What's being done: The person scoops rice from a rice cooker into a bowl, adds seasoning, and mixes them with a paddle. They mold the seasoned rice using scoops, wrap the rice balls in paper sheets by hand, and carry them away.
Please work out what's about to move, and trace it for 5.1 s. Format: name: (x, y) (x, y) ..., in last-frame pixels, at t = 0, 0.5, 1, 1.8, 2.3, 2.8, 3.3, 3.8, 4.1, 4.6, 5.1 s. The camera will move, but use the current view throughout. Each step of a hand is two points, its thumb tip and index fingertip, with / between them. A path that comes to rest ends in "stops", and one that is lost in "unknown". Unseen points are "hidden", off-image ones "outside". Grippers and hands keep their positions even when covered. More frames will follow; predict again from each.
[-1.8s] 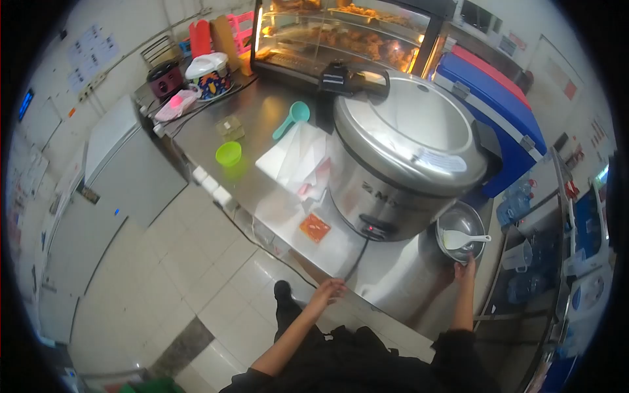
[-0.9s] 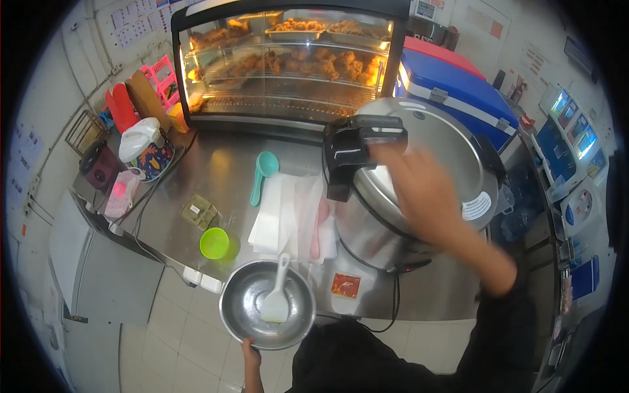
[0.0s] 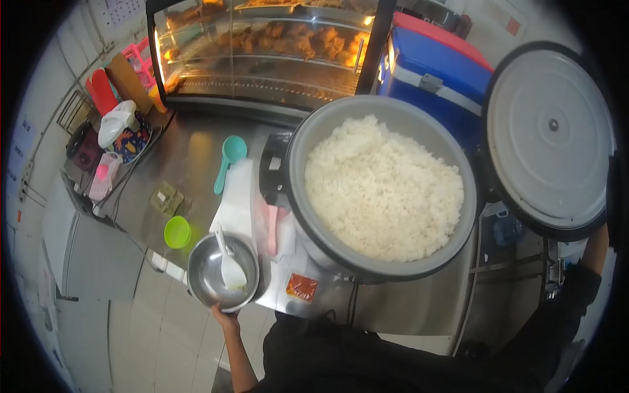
steel mixing bowl: (223, 272) (216, 261) (197, 269) (241, 225) (240, 226) (237, 226) (237, 226) (237, 226) (237, 226) (240, 226) (235, 223)
white rice paddle: (230, 266) (221, 258) (209, 266) (249, 223) (248, 223) (240, 222) (237, 221) (210, 218) stops
pink scoop: (272, 214) (272, 214) (283, 204) (409, 128) (351, 168) (408, 207) (275, 227) (321, 199) (454, 205) (411, 238) (403, 214)
left hand: (215, 303)/(218, 294) (196, 286)/(201, 284) (182, 293)/(184, 287) (226, 253)/(220, 242) (223, 256)/(217, 246) (207, 252)/(192, 239) (238, 207)/(232, 204) (199, 208)/(192, 205) (203, 223)/(196, 215) (211, 252)/(208, 247) (214, 253)/(207, 243)
right hand: (553, 183)/(554, 172) (583, 248)/(583, 228) (270, 226)/(282, 217) (420, 125)/(421, 119) (348, 159)/(354, 161) (387, 211)/(380, 229) (248, 240)/(236, 246) (313, 223)/(328, 192) (467, 194)/(476, 195) (407, 222)/(409, 220) (390, 205)/(393, 210)

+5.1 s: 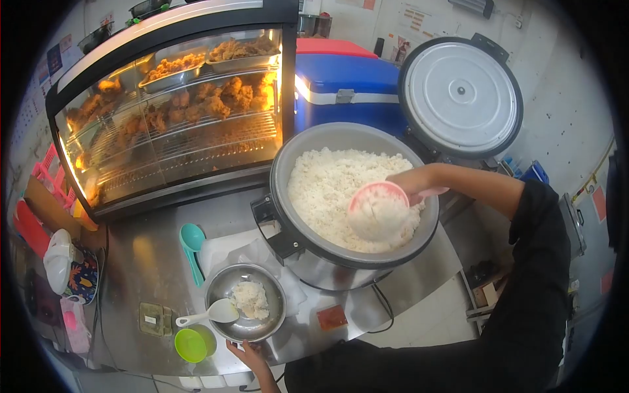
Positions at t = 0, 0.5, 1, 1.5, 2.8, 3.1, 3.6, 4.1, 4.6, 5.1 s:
pink scoop: (380, 209) (279, 290) (305, 240) (383, 191) (373, 219) (361, 229) (248, 267) (241, 237) stops
square seasoning container: (157, 320) (157, 320) (157, 320) (157, 320) (157, 320) (157, 320) (157, 320) (155, 318) (148, 325) (154, 354)
square container lid with white label: (153, 319) (153, 319) (153, 319) (153, 319) (153, 319) (153, 319) (153, 319) (153, 319) (146, 322) (170, 294)
left hand: (244, 341)/(228, 337) (248, 342)/(226, 337) (248, 341)/(227, 336) (245, 340)/(226, 337) (249, 340)/(231, 335) (243, 342)/(229, 337) (198, 357)/(191, 349) (169, 329)/(131, 322) (163, 329)/(136, 329) (168, 357)/(138, 363)
right hand: (384, 207)/(381, 210) (281, 306)/(273, 312) (332, 306)/(328, 280) (401, 183)/(405, 184) (386, 210)/(395, 218) (368, 242)/(361, 259) (248, 284)/(252, 279) (201, 262)/(199, 247) (150, 341)/(143, 305) (163, 304)/(153, 285)

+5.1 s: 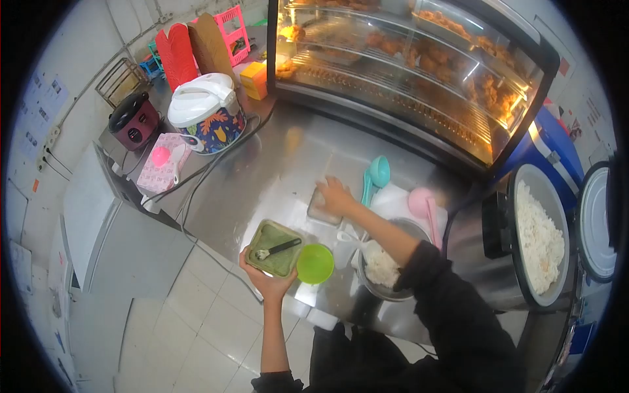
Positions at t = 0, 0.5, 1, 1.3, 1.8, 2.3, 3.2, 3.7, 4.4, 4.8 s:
square seasoning container: (272, 250) (383, 250) (423, 257) (410, 266) (383, 284) (411, 278) (397, 277) (395, 275) (337, 296) (276, 229)
small black spoon: (279, 248) (384, 248) (438, 271) (415, 288) (429, 269) (416, 298) (401, 293) (428, 268) (342, 297) (281, 228)
left hand: (294, 264)/(247, 249) (401, 277)/(370, 235) (429, 285)/(416, 244) (415, 292)/(408, 260) (395, 297)/(373, 287) (419, 296)/(408, 275) (408, 294)/(389, 275) (404, 290)/(386, 273) (360, 313)/(308, 297) (290, 243)/(252, 223)
right hand: (316, 209)/(319, 186) (410, 255)/(413, 251) (446, 286)/(448, 280) (427, 286)/(422, 287) (437, 281)/(437, 274) (423, 301)/(423, 297) (408, 300)/(406, 294) (440, 273)/(433, 273) (399, 266)/(394, 254) (329, 222)/(318, 182)

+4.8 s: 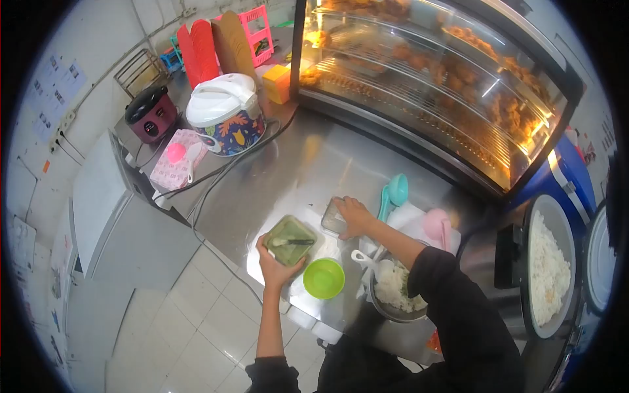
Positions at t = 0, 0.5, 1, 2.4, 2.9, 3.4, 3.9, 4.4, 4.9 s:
white rice paddle: (375, 265) (375, 265) (375, 265) (375, 265) (375, 265) (375, 265) (414, 279) (423, 286) (405, 300)
square seasoning container: (290, 242) (314, 224) (323, 229) (335, 219) stops
square container lid with white label: (336, 216) (316, 219) (325, 226) (335, 215) stops
left hand: (303, 257)/(266, 234) (333, 248)/(307, 219) (332, 248)/(304, 218) (210, 225)/(203, 215) (202, 167)/(194, 157) (314, 329)/(319, 318) (355, 322)/(355, 308) (382, 305)/(378, 304) (379, 304)/(375, 301)
right hand: (343, 238)/(336, 196) (315, 245)/(329, 201) (316, 232)/(335, 199) (290, 273)/(290, 240) (369, 340)/(374, 336) (374, 290)/(395, 274) (423, 299)/(428, 287) (423, 304)/(429, 306) (410, 316)/(416, 319)

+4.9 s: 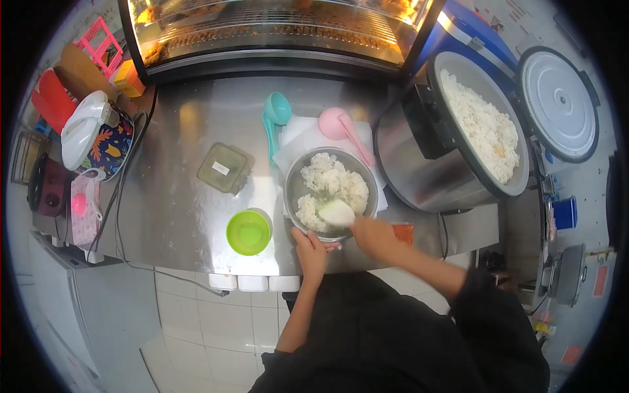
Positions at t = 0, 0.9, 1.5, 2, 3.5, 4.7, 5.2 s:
steel mixing bowl: (330, 194) (331, 198) (315, 196) (324, 197) (332, 193) stops
white rice paddle: (337, 213) (327, 186) (397, 219) (397, 219) (329, 205) (334, 204) (358, 225)
large rice cooker lid: (556, 104) (556, 104) (556, 104) (563, 98) (488, 120) stops
left hand: (311, 231)/(306, 230) (307, 233)/(300, 226) (288, 230)/(275, 225) (299, 235)/(297, 232) (311, 232)/(308, 227) stops
right hand: (350, 228)/(359, 227) (340, 205)/(343, 202) (542, 190)/(542, 168) unknown

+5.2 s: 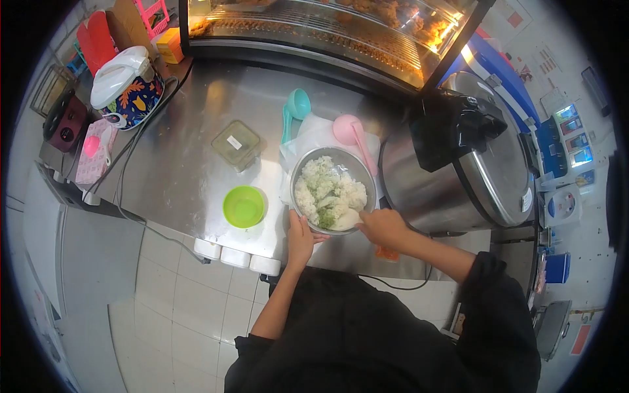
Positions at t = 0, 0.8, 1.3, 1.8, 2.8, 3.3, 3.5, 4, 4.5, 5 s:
white rice paddle: (348, 220) (340, 185) (321, 199) (334, 182) (324, 202) (366, 192) (360, 214) (328, 195) (332, 208) (332, 161)
right hand: (359, 229)/(368, 222) (354, 195)/(360, 210) (328, 208)/(338, 208) (357, 184)/(364, 185) (343, 217)/(346, 213) (380, 203)/(382, 204) (375, 227)/(380, 223) (344, 195)/(355, 209) (343, 221)/(354, 224) (344, 180)/(356, 182)

